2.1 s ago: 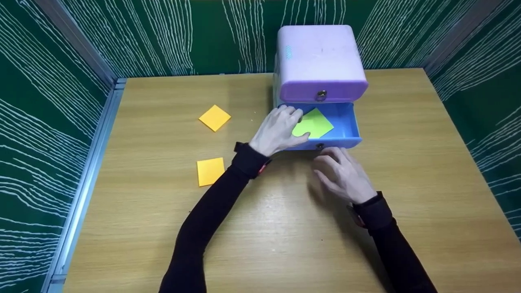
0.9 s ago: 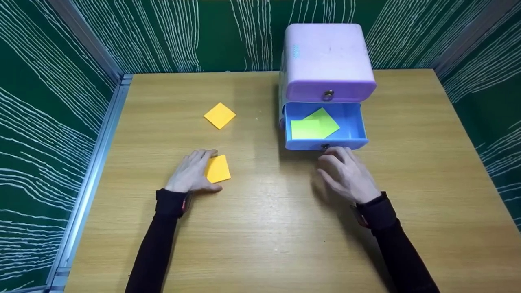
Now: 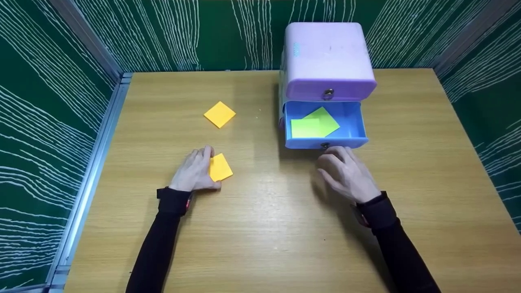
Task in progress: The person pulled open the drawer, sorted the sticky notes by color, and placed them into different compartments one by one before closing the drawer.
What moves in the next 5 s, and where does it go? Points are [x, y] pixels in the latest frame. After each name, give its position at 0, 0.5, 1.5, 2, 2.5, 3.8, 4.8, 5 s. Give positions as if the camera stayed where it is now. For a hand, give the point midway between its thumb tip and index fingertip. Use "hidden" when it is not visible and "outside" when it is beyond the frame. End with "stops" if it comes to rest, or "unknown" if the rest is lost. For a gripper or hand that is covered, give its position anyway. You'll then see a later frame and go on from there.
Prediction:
orange sticky note pad: [219, 168] [219, 168] [220, 168] [219, 168] [220, 168] [221, 168] [260, 141] [271, 137]
blue plastic drawer: [326, 128] [326, 124] [322, 107] stops
purple plastic drawer: hidden hidden [312, 122] [313, 122] [314, 126] [317, 139] stops
left hand: [227, 168] [226, 168] [227, 168] [227, 168] [227, 168] [228, 167] [266, 142] [279, 137]
right hand: [330, 163] [330, 153] [324, 134] [320, 136] [324, 141] [326, 161] [330, 167] [331, 168]

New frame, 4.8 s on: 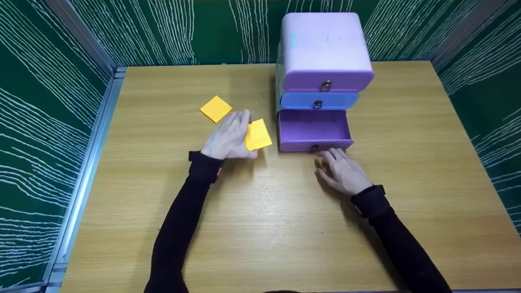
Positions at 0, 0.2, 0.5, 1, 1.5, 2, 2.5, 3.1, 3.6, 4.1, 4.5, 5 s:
orange sticky note pad: [257, 135] [269, 131] [289, 126] [309, 126] [311, 126] [306, 132] [299, 132] stops
left hand: [264, 136] [276, 130] [298, 126] [318, 126] [321, 125] [320, 126] [306, 125] [245, 119] [230, 114] [227, 111] [223, 113] [225, 117]

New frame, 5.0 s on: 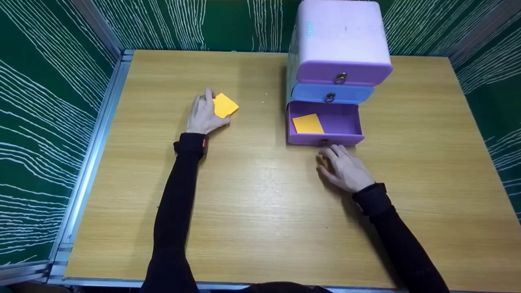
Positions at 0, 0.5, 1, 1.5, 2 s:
orange sticky note pad: [224, 106] [255, 102] [293, 118] [312, 119] [315, 119]
left hand: [233, 105] [262, 103] [305, 116] [323, 121] [327, 121]

